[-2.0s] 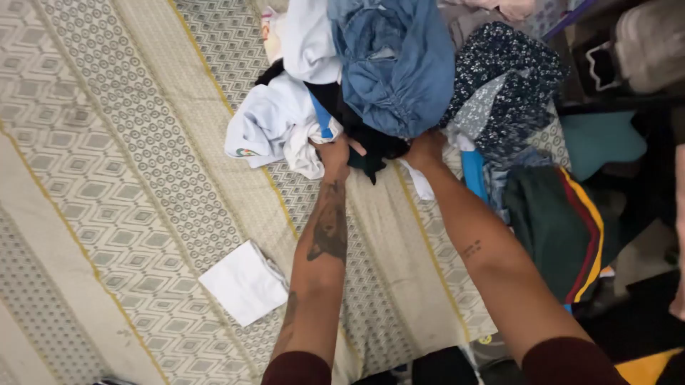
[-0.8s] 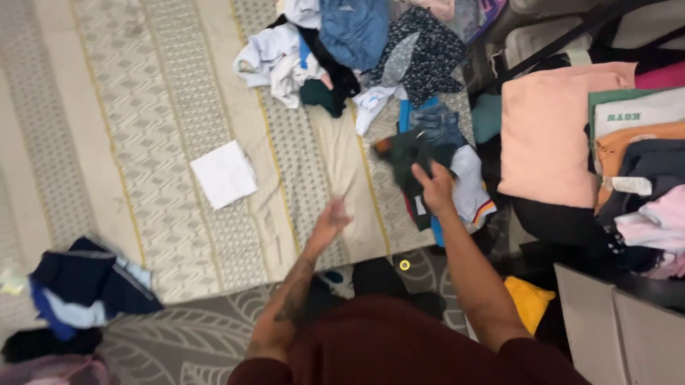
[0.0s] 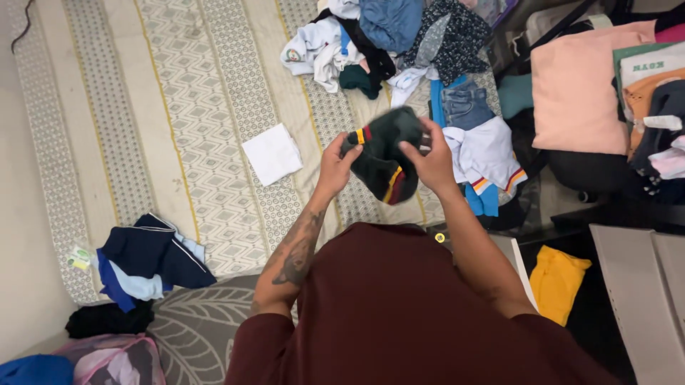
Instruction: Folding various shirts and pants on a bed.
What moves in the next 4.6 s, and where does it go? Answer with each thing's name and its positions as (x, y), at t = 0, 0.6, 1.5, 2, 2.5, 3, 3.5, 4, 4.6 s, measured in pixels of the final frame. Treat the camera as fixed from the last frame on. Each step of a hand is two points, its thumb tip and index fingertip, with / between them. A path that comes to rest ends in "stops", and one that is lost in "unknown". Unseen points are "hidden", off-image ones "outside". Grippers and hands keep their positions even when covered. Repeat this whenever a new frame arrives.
dark green shorts with red and yellow stripes: (385, 155) (369, 138) (356, 146) (363, 148) (347, 150) (364, 170) (360, 154) (388, 230) (379, 108)
left hand: (361, 147)/(358, 142) (316, 128)/(304, 130) (311, 119)/(309, 128) (309, 138)/(312, 141) (352, 173)/(340, 165) (319, 185)/(299, 182) (287, 141)/(286, 136) (314, 208)/(315, 179) (379, 130)/(356, 87)
right hand: (402, 148)/(416, 122) (431, 119)/(436, 116) (408, 144)/(409, 139) (414, 149)/(430, 140) (369, 187)/(363, 160) (420, 163)/(419, 153) (427, 129)/(432, 121) (487, 258)/(484, 203) (373, 78)/(411, 77)

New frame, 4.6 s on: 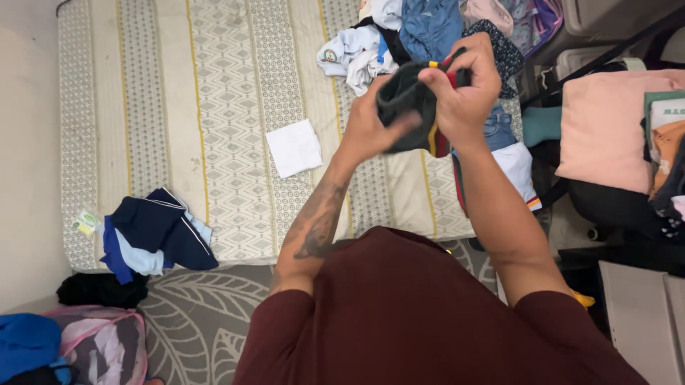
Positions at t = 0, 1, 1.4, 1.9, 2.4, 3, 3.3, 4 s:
dark green shorts with red and yellow stripes: (415, 105) (374, 184) (376, 139) (358, 149) (343, 131) stops
white polo shirt with red and yellow cuffs: (516, 171) (516, 171) (516, 171) (516, 171) (516, 171) (516, 171) (493, 167) (467, 153)
left hand: (414, 122)/(400, 78) (359, 163)/(353, 150) (348, 168)/(348, 157) (326, 145)/(324, 142) (325, 199)/(324, 184) (361, 170)/(360, 159) (371, 171)/(371, 161) (383, 177)/(379, 160)
right hand: (421, 68)/(454, 72) (397, 154)/(402, 135) (398, 162)/(398, 144) (385, 127)/(377, 121) (402, 177)/(395, 162) (434, 183)/(440, 180) (465, 181)/(474, 181) (472, 135)/(474, 119)

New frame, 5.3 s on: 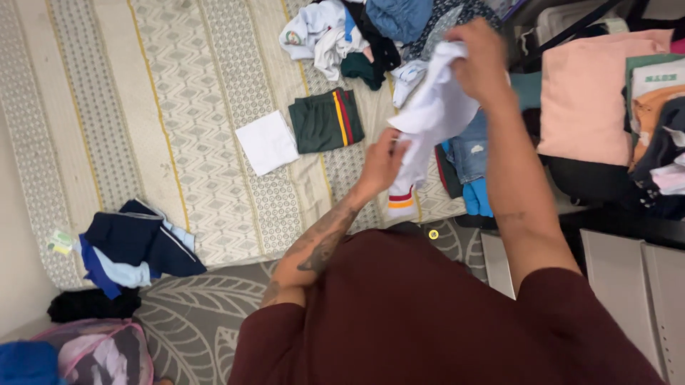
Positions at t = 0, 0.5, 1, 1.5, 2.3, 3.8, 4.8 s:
white polo shirt with red and yellow cuffs: (433, 118) (371, 141) (367, 133) (375, 128) (374, 131) (372, 125) (370, 117)
left hand: (407, 144)/(401, 138) (324, 200)/(318, 191) (334, 192)/(336, 172) (333, 184)/(336, 176) (322, 185)/(326, 185) (329, 172)/(326, 168) (329, 151)/(323, 146)
right hand: (454, 58)/(450, 39) (383, 172)/(385, 159) (408, 172)/(413, 164) (427, 185)/(427, 175) (422, 184)/(421, 176) (421, 177)/(419, 169) (418, 146)/(426, 127)

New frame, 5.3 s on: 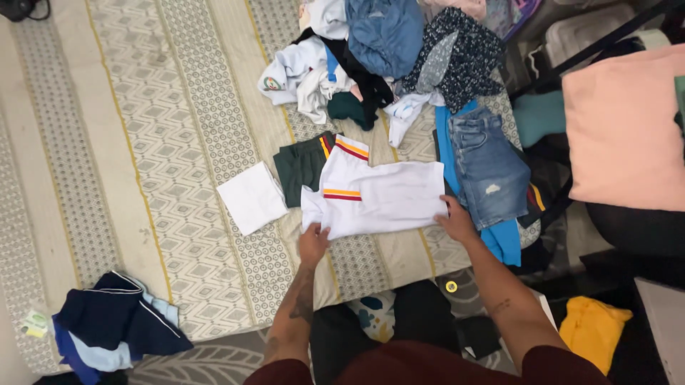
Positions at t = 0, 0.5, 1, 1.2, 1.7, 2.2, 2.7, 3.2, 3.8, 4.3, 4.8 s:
left hand: (327, 227)/(321, 224) (326, 231)/(321, 230) (327, 236)/(318, 231) (327, 234)/(320, 224) (336, 191)/(335, 189) (341, 238)/(342, 229) (334, 159)/(324, 147) (321, 219)/(332, 214) (324, 185)/(324, 181) (335, 211)/(326, 200) (339, 226)/(336, 214)
right hand: (435, 217)/(441, 196) (439, 218)/(443, 199) (442, 222)/(446, 206) (445, 215)/(446, 200) (383, 232)/(381, 225) (393, 231)/(390, 219) (425, 174)/(421, 172) (438, 208)/(438, 203) (429, 190)/(429, 173) (425, 192)/(437, 182) (432, 193)/(442, 192)

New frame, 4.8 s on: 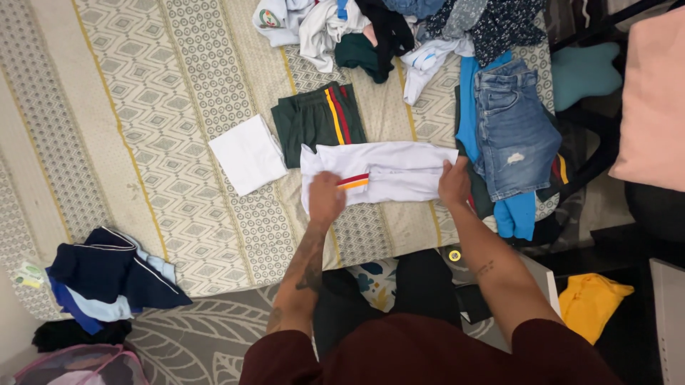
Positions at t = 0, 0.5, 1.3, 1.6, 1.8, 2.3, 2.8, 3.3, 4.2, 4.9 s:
white polo shirt with red and yellow cuffs: (380, 172) (383, 174) (382, 172) (387, 171) (388, 171) (389, 171) (381, 176) (353, 185) (343, 187) (226, 153)
left hand: (343, 192)/(340, 180) (350, 196)/(345, 192) (306, 166)/(298, 142) (310, 161)/(309, 155) (304, 165)/(302, 159) (318, 172)/(315, 167) (428, 213)/(414, 167) (334, 204)/(334, 190) (340, 188)/(317, 185) (245, 160)/(240, 154)
right hand: (445, 160)/(456, 159) (450, 159)/(459, 158) (451, 158)/(460, 159) (462, 154)/(469, 155) (464, 154)/(471, 155) (468, 153)/(473, 154) (436, 161)/(445, 160) (342, 172)/(350, 167) (376, 188)/(386, 181) (397, 192)/(397, 193)

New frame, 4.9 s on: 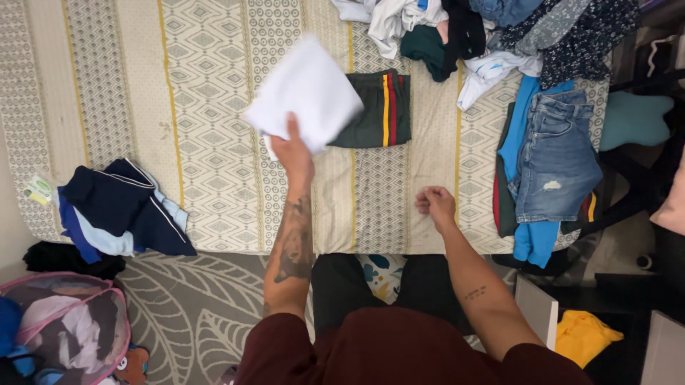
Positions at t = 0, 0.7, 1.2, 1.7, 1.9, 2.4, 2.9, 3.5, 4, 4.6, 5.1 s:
white polo shirt with red and yellow cuffs: (305, 96) (285, 120) (286, 120) (291, 128) stops
plain white T-shirt: (485, 76) (485, 76) (485, 76) (508, 80) (508, 86) (420, 189) (427, 168) (406, 188) (407, 193) (500, 67) (414, 156)
left hand: (296, 115)/(290, 109) (289, 148)/(291, 148) (291, 147)/(270, 143) (333, 188)/(329, 189) (354, 183)/(350, 183) (400, 203)/(398, 190) (386, 165)/(383, 158) (342, 192)/(328, 180) (345, 183)/(339, 180) (305, 70)/(307, 63) (331, 215)/(337, 210)
right hand: (426, 188)/(425, 189) (423, 192)/(425, 193) (424, 189)/(429, 196) (470, 107)/(475, 98) (479, 116)/(476, 117) (385, 250)/(387, 248) (447, 168)/(455, 161) (483, 195)/(483, 206) (471, 186)/(468, 178) outside (482, 226)/(475, 218)

